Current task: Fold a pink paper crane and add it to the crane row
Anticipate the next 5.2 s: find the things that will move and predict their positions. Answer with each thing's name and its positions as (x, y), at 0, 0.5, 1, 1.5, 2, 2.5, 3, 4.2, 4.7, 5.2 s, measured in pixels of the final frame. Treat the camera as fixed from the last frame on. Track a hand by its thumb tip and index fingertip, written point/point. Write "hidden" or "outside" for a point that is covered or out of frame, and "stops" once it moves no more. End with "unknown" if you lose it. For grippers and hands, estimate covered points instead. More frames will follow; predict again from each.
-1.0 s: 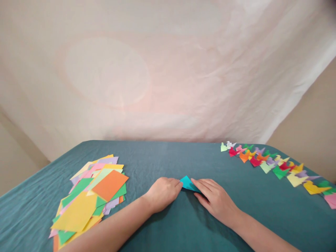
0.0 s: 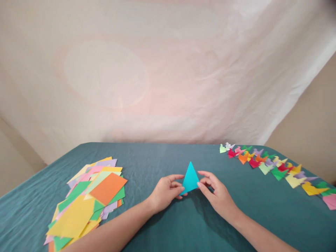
turquoise origami paper: (191, 179) (192, 179) (196, 177) (196, 177) (195, 178) (199, 179) (200, 178) (197, 185) (196, 183) (198, 181)
left hand: (187, 190)/(185, 178) (189, 195)/(187, 181) (188, 192)/(186, 182) (187, 188)/(187, 182) (198, 182)/(197, 180) (194, 183)/(197, 182) (191, 184)/(195, 185) (193, 180)/(190, 175) (192, 177)/(190, 174) (193, 177)/(187, 170)
right hand: (201, 183)/(199, 174) (204, 184)/(202, 176) (206, 181)/(205, 174) (206, 180)/(204, 175) (205, 184)/(204, 177) (210, 186)/(206, 186) (211, 185)/(207, 185) (211, 185)/(207, 179) (210, 184)/(205, 185) (208, 185)/(206, 187)

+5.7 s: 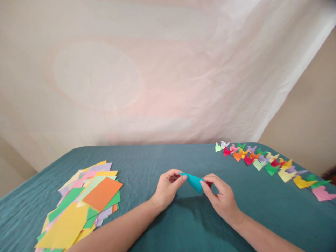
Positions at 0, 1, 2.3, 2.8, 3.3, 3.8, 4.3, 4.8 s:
turquoise origami paper: (194, 182) (196, 174) (192, 176) (192, 175) (193, 177) (193, 178) (194, 179) (195, 188)
left hand: (187, 177)/(186, 178) (190, 181)/(191, 170) (186, 175)/(188, 169) (186, 176)/(188, 170) (188, 179)/(190, 173) (188, 178)/(190, 174) (188, 180)/(190, 175) (186, 177)/(189, 182)
right hand: (204, 184)/(203, 186) (207, 185)/(203, 185) (202, 188)/(196, 186) (203, 183)/(199, 184) (202, 181)/(201, 187) (203, 180)/(204, 188) (204, 178)/(204, 187) (206, 175)/(206, 184)

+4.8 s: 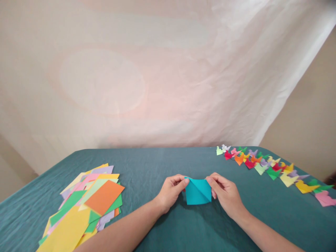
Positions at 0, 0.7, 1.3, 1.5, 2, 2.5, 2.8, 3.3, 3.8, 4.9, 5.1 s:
turquoise origami paper: (198, 192) (194, 192) (193, 189) (195, 189) (198, 186) (197, 185) (196, 185) (197, 183) (196, 182) (198, 185) (198, 185)
left hand: (189, 180)/(192, 185) (188, 178)/(188, 184) (187, 177)/(186, 180) (187, 177)/(186, 179) (186, 176)/(188, 177) (191, 186)/(187, 171) (188, 183)/(183, 170) (187, 187)/(191, 178) (185, 189)/(190, 185) (188, 189)/(189, 191) (187, 187)/(187, 189)
right hand: (209, 179)/(209, 187) (206, 181)/(207, 188) (203, 185)/(203, 190) (204, 183)/(203, 186) (206, 180)/(207, 176) (207, 181)/(204, 180) (205, 183)/(202, 182) (208, 180)/(202, 179) (207, 183)/(201, 184) (212, 192)/(213, 195) (212, 191)/(214, 196)

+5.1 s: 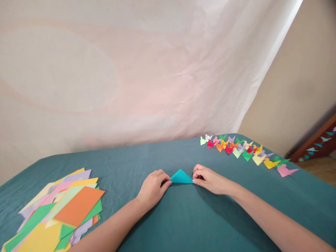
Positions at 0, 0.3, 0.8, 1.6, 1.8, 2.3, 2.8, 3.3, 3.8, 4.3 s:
turquoise origami paper: (182, 178) (182, 177) (181, 177) (180, 178) (183, 178) (183, 178) (183, 178) (181, 176) (180, 170) (181, 177)
left hand: (171, 182)/(171, 184) (171, 180)/(169, 183) (170, 179)/(167, 182) (170, 180)/(174, 175) (180, 189)/(184, 176) (184, 196)/(186, 178) (184, 199)/(186, 179) (178, 183)/(177, 168) (175, 167)/(175, 162) (181, 175)/(178, 171)
right hand: (195, 181)/(197, 185) (195, 180)/(197, 185) (195, 181)/(198, 186) (192, 180)/(198, 185) (192, 179)/(197, 185) (193, 179)/(198, 185) (193, 180)/(198, 185) (194, 175)/(197, 180) (193, 174)/(193, 178) (189, 177)/(189, 175)

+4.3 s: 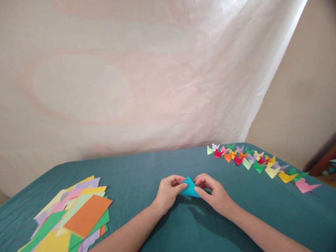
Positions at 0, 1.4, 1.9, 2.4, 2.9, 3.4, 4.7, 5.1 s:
turquoise origami paper: (190, 188) (196, 185) (195, 188) (195, 186) (194, 183) (192, 188) (195, 191) (195, 192)
left hand: (189, 185)/(186, 182) (192, 185)/(191, 185) (192, 186)/(190, 187) (192, 187)/(189, 187) (190, 185)/(189, 182) (194, 190)/(192, 188) (193, 190)/(196, 194) (194, 189)/(195, 194)
right hand: (197, 188)/(197, 186) (201, 179)/(200, 184) (200, 182)/(199, 186) (200, 182)/(199, 186) (201, 182)/(200, 184) (201, 188)/(198, 188) (198, 189)/(198, 192) (198, 189)/(198, 193)

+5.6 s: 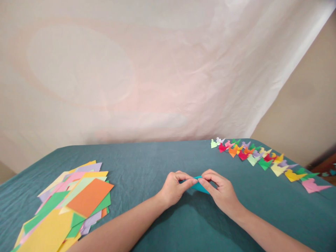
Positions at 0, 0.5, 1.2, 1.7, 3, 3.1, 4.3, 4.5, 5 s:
turquoise origami paper: (198, 185) (198, 184) (198, 184) (198, 185) (198, 180) (197, 180) (192, 176) (191, 175) (192, 171)
left hand: (196, 180)/(198, 186) (197, 181)/(198, 186) (196, 182)/(198, 186) (197, 182)/(198, 186) (195, 180)/(196, 183) (193, 177)/(194, 181) (189, 173)/(190, 177) (188, 172)/(189, 177) (195, 179)/(192, 177)
right hand: (201, 180)/(201, 186) (201, 181)/(202, 186) (201, 180)/(201, 186) (201, 180)/(202, 186) (193, 184)/(196, 192) (193, 186)/(197, 193) (197, 182)/(203, 190) (198, 183)/(204, 192) (200, 178)/(202, 188)

